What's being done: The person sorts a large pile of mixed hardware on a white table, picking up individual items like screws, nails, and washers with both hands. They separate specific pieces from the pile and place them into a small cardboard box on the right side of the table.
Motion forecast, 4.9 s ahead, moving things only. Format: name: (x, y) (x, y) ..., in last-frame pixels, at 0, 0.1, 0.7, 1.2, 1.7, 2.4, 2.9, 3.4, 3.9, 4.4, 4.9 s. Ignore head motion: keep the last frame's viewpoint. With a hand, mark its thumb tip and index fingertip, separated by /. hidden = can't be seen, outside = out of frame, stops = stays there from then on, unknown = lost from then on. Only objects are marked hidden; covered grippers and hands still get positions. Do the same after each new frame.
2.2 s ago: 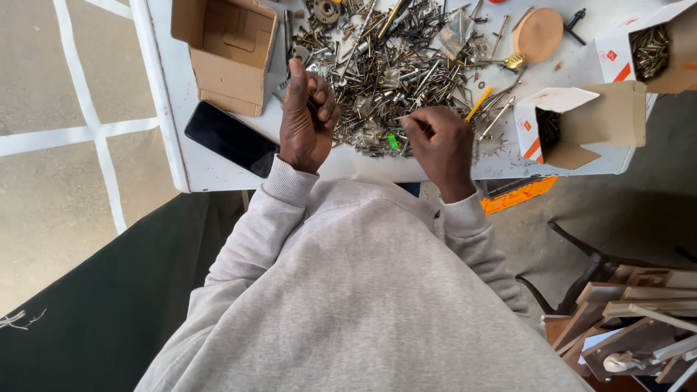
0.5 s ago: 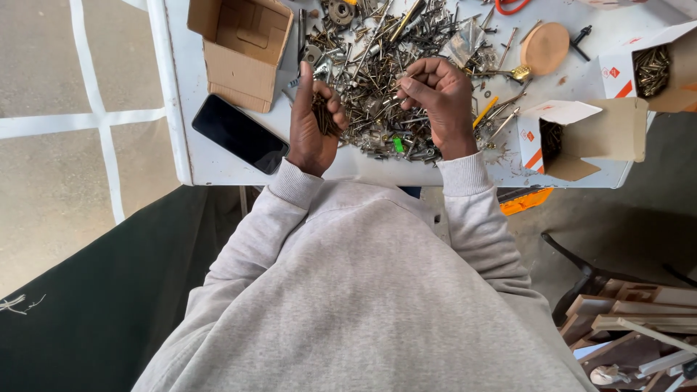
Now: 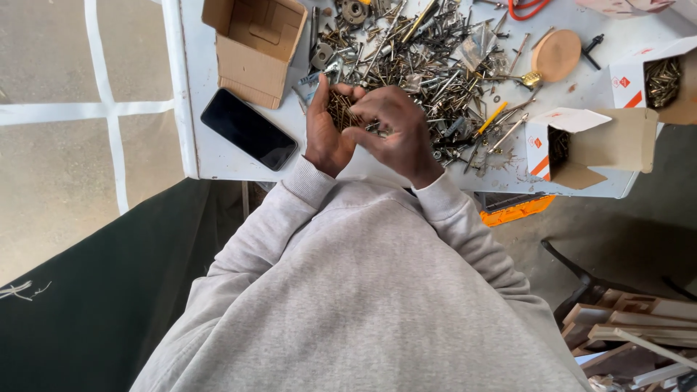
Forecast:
bunch of brass-coloured screws: (341, 111) (339, 115) (322, 111) (343, 112) (321, 112) (334, 110) (343, 112) (351, 113) (448, 108) (517, 149) (610, 176)
left hand: (320, 76)/(346, 93) (314, 75)/(338, 95) (306, 72)/(322, 99) (320, 75)/(344, 91) (299, 73)/(316, 95) (311, 74)/(335, 89) (326, 76)/(353, 89) (338, 74)/(358, 95) (478, 71)/(462, 90) (557, 187)/(537, 146) (567, 154)/(579, 117)
right hand: (344, 131)/(353, 113) (374, 95)/(377, 101) (393, 95)/(398, 97) (361, 116)/(360, 119) (377, 95)/(379, 93) (407, 74)/(406, 75) (404, 82)/(405, 87) (393, 86)/(394, 87) (474, 83)/(442, 73) (516, 125)/(506, 114) (635, 153)/(613, 154)

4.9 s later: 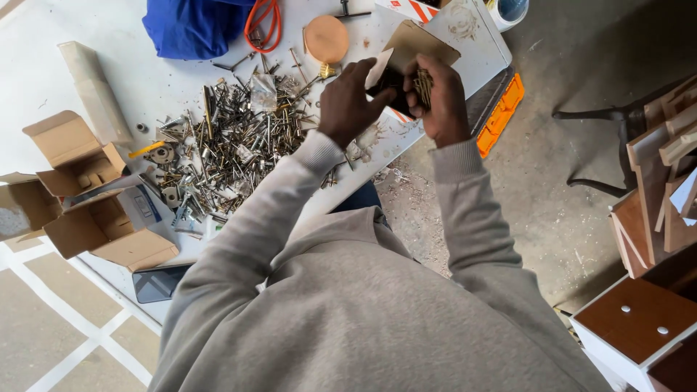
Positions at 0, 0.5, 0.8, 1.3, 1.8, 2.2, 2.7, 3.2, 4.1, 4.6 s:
small bunch of brass-coloured screws: hidden hidden hidden hidden hidden hidden hidden hidden (222, 190) (235, 184)
left hand: (392, 93)/(375, 60) (353, 65)/(354, 67) (258, 90)/(259, 81) (281, 187)/(281, 168) (254, 175)/(241, 147) (247, 178)/(248, 162) (260, 179)/(250, 162) (226, 192)/(219, 166) (221, 183)/(222, 176) (243, 179)/(243, 174)
right hand: (419, 56)/(407, 71) (401, 72)/(397, 75) (360, 132)/(360, 132) (290, 138)/(296, 131) (254, 158)/(249, 154) (300, 102)/(300, 98) (258, 174)/(255, 173) (270, 132)/(280, 130) (254, 156)/(259, 156) (244, 187)/(250, 185)

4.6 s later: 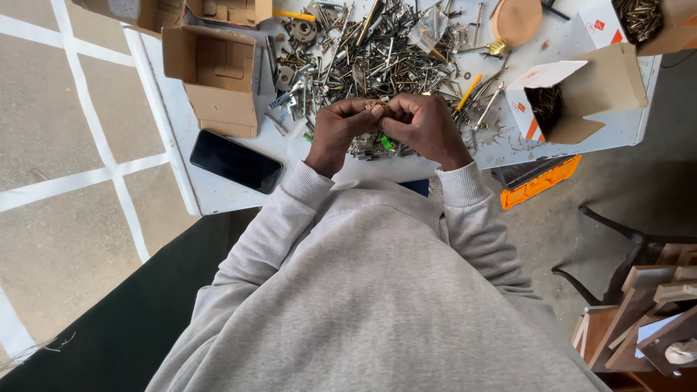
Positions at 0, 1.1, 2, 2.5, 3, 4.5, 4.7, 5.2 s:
small bunch of brass-coloured screws: (368, 109) (339, 111) (355, 109) (354, 97) (354, 107) (340, 115) (341, 111) (339, 109)
left hand: (381, 108)/(380, 104) (331, 93)/(343, 91) (343, 89)/(361, 84) (343, 86)/(365, 82) (337, 92)/(355, 96) (326, 90)/(342, 107) (325, 88)/(347, 99) (321, 86)/(347, 91)
right hand: (380, 117)/(385, 118) (408, 78)/(409, 79) (389, 87)/(389, 82) (351, 102)/(358, 100) (353, 112)/(357, 113) (420, 64)/(414, 58) (407, 77)/(404, 70) (400, 82)/(407, 70)

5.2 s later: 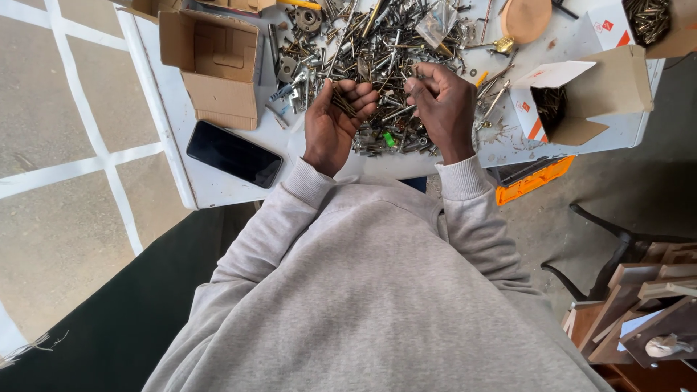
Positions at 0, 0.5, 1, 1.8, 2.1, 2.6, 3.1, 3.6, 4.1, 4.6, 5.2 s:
small bunch of brass-coloured screws: (344, 105) (342, 104) (333, 112) (333, 109) (335, 107) (335, 113) (336, 116) (332, 116) (328, 117) (333, 115) (363, 131)
left hand: (326, 80)/(353, 86) (326, 81)/(351, 86) (312, 84)/(335, 95) (314, 84)/(338, 93) (316, 84)/(338, 93) (326, 83)/(340, 102) (334, 87)/(339, 107) (328, 87)/(334, 106) (325, 88)/(331, 107) (328, 86)/(336, 106) (371, 104)/(377, 120)
right hand: (408, 79)/(415, 67) (382, 83)/(379, 85) (393, 73)/(395, 75) (379, 77)/(382, 84) (385, 76)/(390, 83) (414, 89)/(414, 90) (474, 73)/(467, 74) (466, 100)/(466, 103) (461, 82)/(464, 85) (464, 95)/(461, 103) (428, 85)/(428, 91)

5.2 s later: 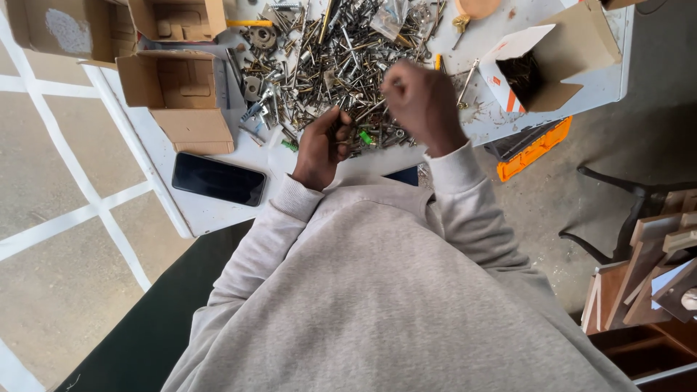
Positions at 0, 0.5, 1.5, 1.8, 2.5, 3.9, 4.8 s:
small bunch of brass-coloured screws: (334, 135) (347, 145) (319, 130) (319, 127) (305, 129) (303, 127) (326, 116)
small clear plastic bag: (389, 20) (389, 20) (392, 17) (405, 50) (323, 87) stops
left hand: (337, 108)/(346, 122) (353, 115)/(366, 133) (322, 100)/(325, 123) (320, 98)/(325, 121) (301, 99)/(310, 125) (285, 88)/(302, 115) (303, 85)/(332, 98)
right hand: (387, 80)/(388, 86) (421, 75)/(423, 78) (392, 22)/(399, 27) (412, 47)/(409, 50) (373, 32)/(377, 29) outside/(417, 4) (358, 114)/(349, 113)

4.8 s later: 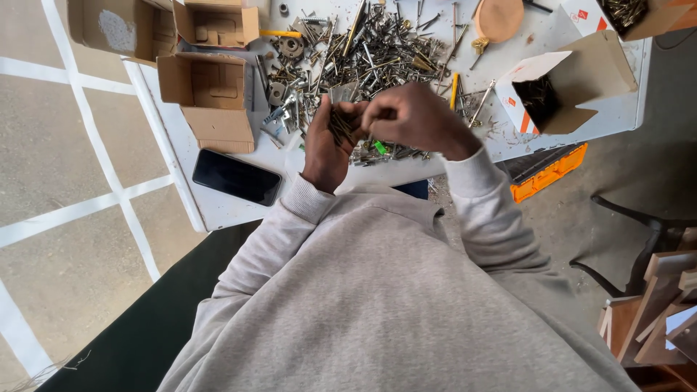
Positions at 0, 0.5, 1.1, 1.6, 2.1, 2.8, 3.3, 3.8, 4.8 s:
small bunch of brass-coloured screws: (342, 125) (329, 135) (331, 124) (334, 133) (319, 136) (316, 137) (328, 137) (323, 137) (303, 142)
left hand: (323, 95)/(350, 109) (326, 99)/(329, 129) (311, 98)/(337, 101) (323, 101)/(347, 106) (318, 102)/(319, 132) (312, 104)/(317, 131) (317, 108)/(337, 120) (321, 105)/(321, 134) (296, 108)/(301, 136)
right hand: (373, 125)/(365, 124) outside/(406, 0) (344, 106)/(345, 104) (347, 140)/(348, 133) (450, 99)/(453, 98) (467, 7)/(475, 16) (396, 53)/(393, 50) (418, 115)/(429, 112) (356, 131)/(364, 98)

